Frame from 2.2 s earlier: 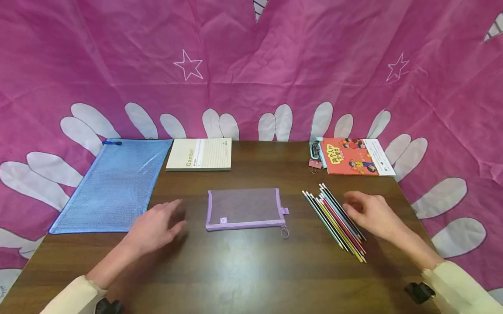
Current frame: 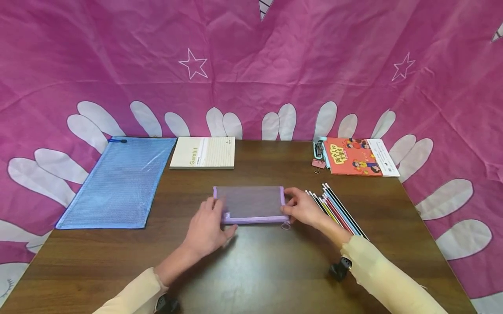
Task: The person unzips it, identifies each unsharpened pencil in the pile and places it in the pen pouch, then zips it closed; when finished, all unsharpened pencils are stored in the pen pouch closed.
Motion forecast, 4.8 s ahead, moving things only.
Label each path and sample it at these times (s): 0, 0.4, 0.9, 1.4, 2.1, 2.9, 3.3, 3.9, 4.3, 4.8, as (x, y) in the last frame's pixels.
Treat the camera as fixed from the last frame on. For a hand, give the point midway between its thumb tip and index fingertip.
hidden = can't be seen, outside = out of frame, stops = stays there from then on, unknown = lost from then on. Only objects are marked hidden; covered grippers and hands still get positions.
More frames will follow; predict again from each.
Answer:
left hand: (230, 217) (271, 232) (278, 229) (281, 229) (278, 229) (274, 227) (269, 227) (268, 223) stops

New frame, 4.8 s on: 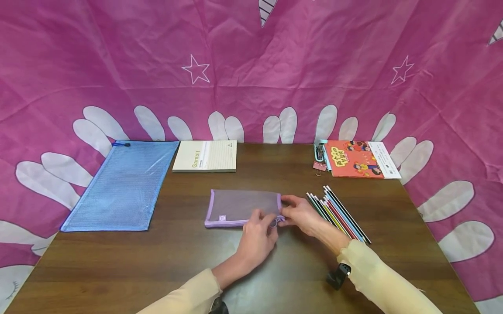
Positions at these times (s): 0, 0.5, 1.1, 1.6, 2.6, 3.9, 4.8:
purple mesh pen pouch: (245, 208) (244, 211) (248, 211) (252, 207) (257, 207) (256, 212) (258, 213)
left hand: (274, 224) (271, 226) (255, 227) (236, 227) (217, 227) (227, 234) (253, 231)
right hand: (277, 206) (277, 204) (280, 205) (284, 204) stops

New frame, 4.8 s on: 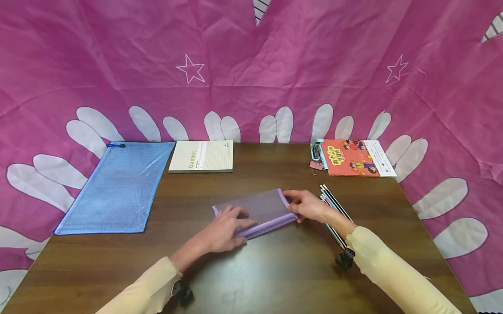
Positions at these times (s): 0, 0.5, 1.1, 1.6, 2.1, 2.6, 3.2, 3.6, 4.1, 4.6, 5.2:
purple mesh pen pouch: (255, 213) (253, 213) (252, 213) (249, 212) (246, 209) stops
dark brown pencil: hidden hidden (331, 223) (331, 223) (331, 223) (331, 223) (331, 223) (331, 224) (330, 224) (327, 220) (306, 221)
left hand: (250, 231) (250, 230) (250, 228) (247, 223) (244, 216) (244, 217) (245, 218) (246, 218) (246, 218) (245, 216) (244, 214)
right hand: (283, 201) (292, 196) (324, 200) (331, 212) (330, 219) (328, 220) (326, 220) (324, 219) (323, 218) (320, 213) (302, 212)

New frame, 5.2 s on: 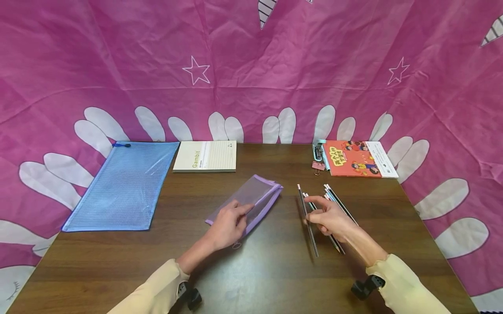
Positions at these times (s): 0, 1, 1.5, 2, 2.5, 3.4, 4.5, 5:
dark brown pencil: (308, 220) (287, 207) (278, 201) (269, 204) (263, 206) (259, 206) hidden hidden
right hand: (305, 211) (286, 202) (280, 197) (271, 199) (264, 203) (259, 202) (327, 199) (336, 217)

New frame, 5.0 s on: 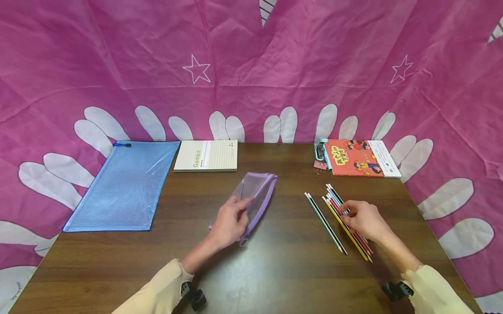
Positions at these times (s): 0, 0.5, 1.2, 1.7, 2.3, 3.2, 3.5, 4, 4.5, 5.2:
yellow pencil: (345, 229) (345, 229) (344, 229) (343, 229) (342, 229) (339, 225) (335, 221) (325, 216) (314, 208) (307, 189)
right hand: (338, 217) (339, 222) (338, 223) (337, 221) (335, 222) (331, 215) (330, 212) (323, 206) (313, 198) (308, 180)

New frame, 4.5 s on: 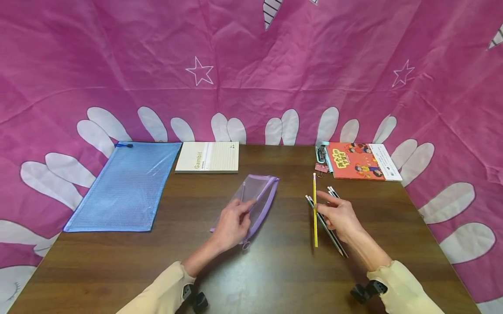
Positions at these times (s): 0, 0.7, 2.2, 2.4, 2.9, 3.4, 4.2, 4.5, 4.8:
yellow pencil: (315, 210) (309, 191) (268, 201) (266, 203) (263, 201) (258, 203) hidden hidden hidden
right hand: (314, 200) (309, 183) (270, 195) (267, 198) (264, 198) (261, 198) (297, 198) (319, 205) (327, 214)

